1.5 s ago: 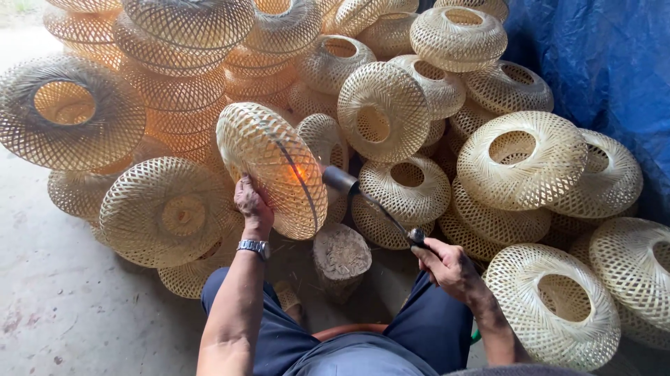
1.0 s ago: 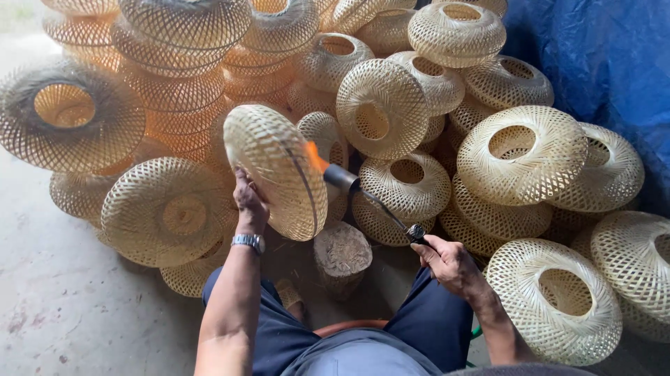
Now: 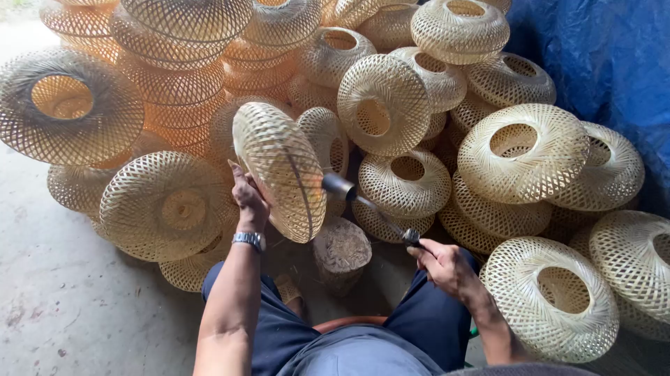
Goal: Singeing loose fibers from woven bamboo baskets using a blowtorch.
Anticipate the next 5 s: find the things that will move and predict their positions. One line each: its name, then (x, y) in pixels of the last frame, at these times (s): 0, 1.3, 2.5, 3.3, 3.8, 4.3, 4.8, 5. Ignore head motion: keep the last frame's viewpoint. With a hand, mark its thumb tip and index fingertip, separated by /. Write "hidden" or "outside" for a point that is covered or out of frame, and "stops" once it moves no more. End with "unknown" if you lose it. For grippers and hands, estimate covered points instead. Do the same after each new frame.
gas blowtorch: (381, 215) (377, 190) (368, 175) (370, 186) (372, 200) (374, 195) (372, 208) (375, 205)
woven bamboo basket: (280, 171) (276, 188) (252, 175) (253, 176) (243, 147) (258, 183) (250, 176) (247, 181)
left hand: (234, 168)/(259, 166) (242, 170)/(257, 166) (229, 171)/(242, 169) (222, 179)/(243, 182) (210, 160)/(230, 160) (223, 173)/(238, 167) (228, 174)/(242, 175) (231, 176)/(244, 179)
right hand: (413, 255)/(417, 266) (411, 217)/(406, 217) (414, 190)/(413, 193) (415, 200)/(411, 200) (415, 218)/(408, 217) (413, 217)/(412, 217) (407, 232)/(416, 232) (403, 235)/(415, 237)

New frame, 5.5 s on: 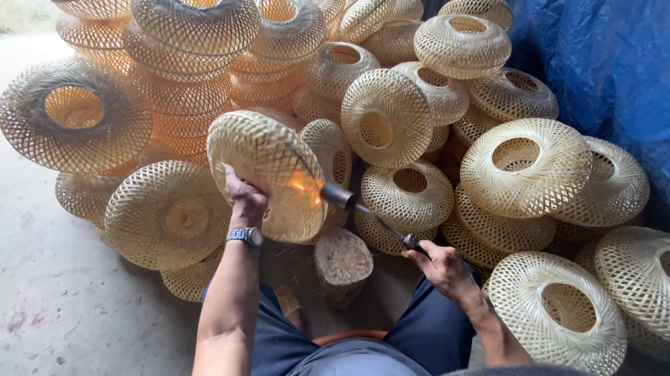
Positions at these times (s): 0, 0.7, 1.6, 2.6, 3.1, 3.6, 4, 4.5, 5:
gas blowtorch: (381, 220) (389, 212) (389, 219) (396, 207) (398, 209) (389, 204) (404, 216) (405, 203) (406, 204)
woven bamboo basket: (267, 175) (271, 163) (284, 155) (282, 155) (285, 161) (267, 183) (275, 161) (282, 143) (305, 170)
left hand: (223, 165)/(245, 158) (227, 159)/(246, 150) (228, 152)/(260, 149) (237, 162)/(264, 161) (256, 168)/(268, 177) (268, 173)/(276, 183) (236, 161)/(254, 157) (239, 145)/(257, 147) (253, 157)/(284, 168)
right hand: (410, 255)/(414, 249) (419, 243)/(423, 239) (424, 252)/(427, 252) (425, 246)/(428, 245) (428, 246)/(433, 243) (413, 239)/(420, 236) (434, 252)/(435, 254) (433, 240)/(438, 244) (433, 242)/(438, 243)

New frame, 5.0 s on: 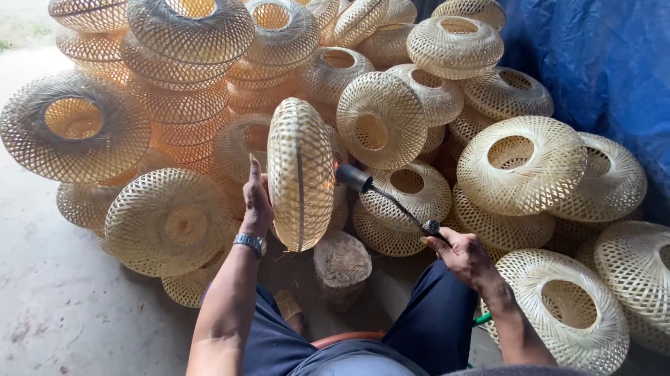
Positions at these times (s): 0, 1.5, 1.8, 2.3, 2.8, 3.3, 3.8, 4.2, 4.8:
gas blowtorch: (400, 206) (437, 158) (441, 155) (443, 157) (430, 167) (401, 177) (404, 189) (416, 217) (383, 196)
woven bamboo basket: (300, 174) (308, 207) (303, 213) (300, 212) (289, 204) (292, 202) (284, 204) (268, 192) (268, 190)
left hand: (248, 163)/(279, 173) (251, 210)/(271, 205) (253, 219)/(275, 212) (258, 237)/(277, 228) (261, 244)/(279, 234) (268, 244)/(282, 235) (259, 242)/(275, 231) (238, 228)/(259, 211) (230, 224)/(252, 202)
right hand: (428, 243)/(433, 244) (482, 181)/(475, 179) (483, 172)/(490, 180) (481, 175)/(485, 182) (470, 188)/(467, 186) (443, 198)/(444, 198) (449, 203)/(447, 204) (454, 236)/(451, 237) (423, 217)/(423, 218)

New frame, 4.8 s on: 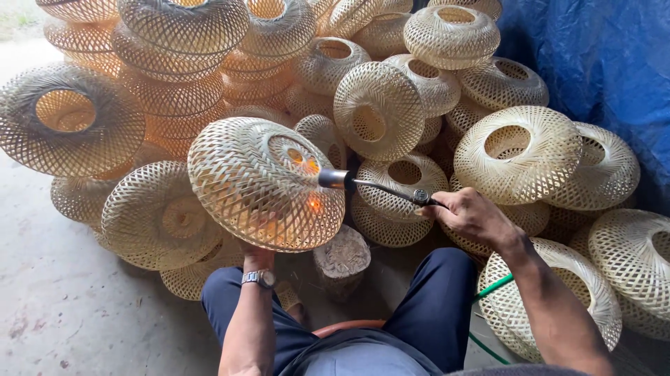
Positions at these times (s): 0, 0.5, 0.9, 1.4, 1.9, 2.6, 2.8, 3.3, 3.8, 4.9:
gas blowtorch: (385, 189) (376, 205) (381, 219) (386, 175) (396, 199) (398, 157) (377, 188) (378, 213) (392, 223) (431, 147)
woven bamboo basket: (267, 184) (263, 181) (254, 174) (271, 173) (280, 184) (296, 194) (293, 190) (279, 188) (254, 180) (305, 197)
left hand: (229, 218)/(251, 196) (222, 210)/(244, 187) (210, 202)/(231, 177) (218, 207)/(244, 196) (221, 205)/(249, 198) (246, 197)/(266, 192) (248, 193)/(266, 186) (231, 190)/(250, 181) (201, 191)/(227, 167) (271, 183)/(283, 181)
right hand: (426, 211)/(426, 212) (421, 230)/(421, 228) (426, 239)/(423, 237) (427, 203)/(428, 205) (441, 212)/(438, 217) (441, 182)/(437, 180) (428, 207)/(427, 206) (424, 231)/(425, 230) (436, 242)/(433, 249) (470, 170)/(481, 191)

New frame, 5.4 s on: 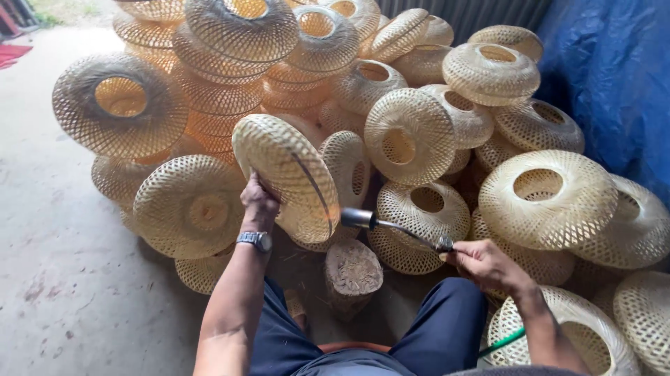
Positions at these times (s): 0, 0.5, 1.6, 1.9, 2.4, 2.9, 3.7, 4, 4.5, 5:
gas blowtorch: (408, 232) (399, 202) (408, 194) (420, 204) (450, 219) (461, 217) (437, 217) (451, 212) (453, 226) (443, 236)
woven bamboo basket: (287, 178) (206, 185) outside stops
woven bamboo basket: (193, 207) (193, 207) (193, 207) (193, 207) (205, 198) (205, 194) (290, 223) (307, 225) (351, 250) (351, 258)
left hand: (253, 166)/(264, 164) (186, 181)/(187, 177) outside (205, 266)/(171, 258) (208, 215)/(160, 213) (202, 220)/(154, 222) (319, 214)/(311, 223) (348, 233)/(337, 233) (378, 276)/(377, 270) (367, 283)/(369, 269)
right hand: (452, 253)/(449, 265) (433, 223)/(431, 228) (443, 216)/(442, 214) (455, 228)/(453, 221) (496, 237)/(495, 230) (502, 240)/(500, 231) (473, 247)/(473, 242) (475, 242)/(480, 238) (493, 254)/(485, 248) (477, 251)/(482, 251)

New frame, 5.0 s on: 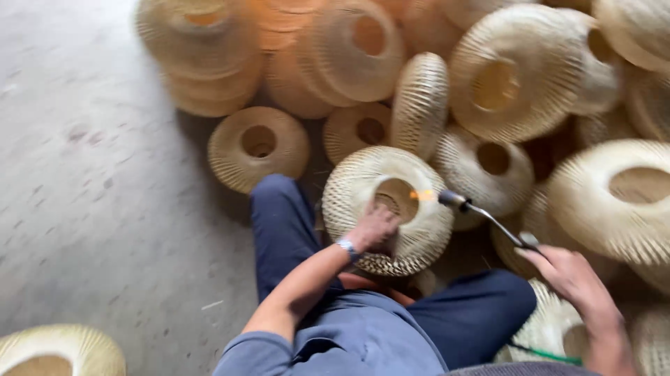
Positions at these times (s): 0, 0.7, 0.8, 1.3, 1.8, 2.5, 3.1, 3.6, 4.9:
gas blowtorch: (496, 222) (475, 214) (477, 215) (494, 212) (475, 185) (504, 203) (502, 226) (486, 206) (509, 225)
woven bamboo basket: (387, 211) (399, 216) (399, 216) (401, 217) (398, 220) (396, 213) (400, 206) (387, 213) (399, 199)
left hand: (390, 235)/(396, 222) (367, 218)/(333, 194) (366, 217)/(332, 194) (363, 211)/(343, 187) (411, 254)/(418, 228) (393, 252)/(400, 222) (396, 245)/(403, 219) (387, 243)/(400, 218) (382, 228)/(393, 216)
right hand: (529, 254)/(532, 254) (497, 236)/(514, 247) (496, 241)/(512, 252) (505, 236)/(522, 250) (485, 202)/(507, 213) (508, 219)/(530, 230) (521, 248)/(540, 269) (500, 223)/(522, 245) (519, 249)/(532, 266)

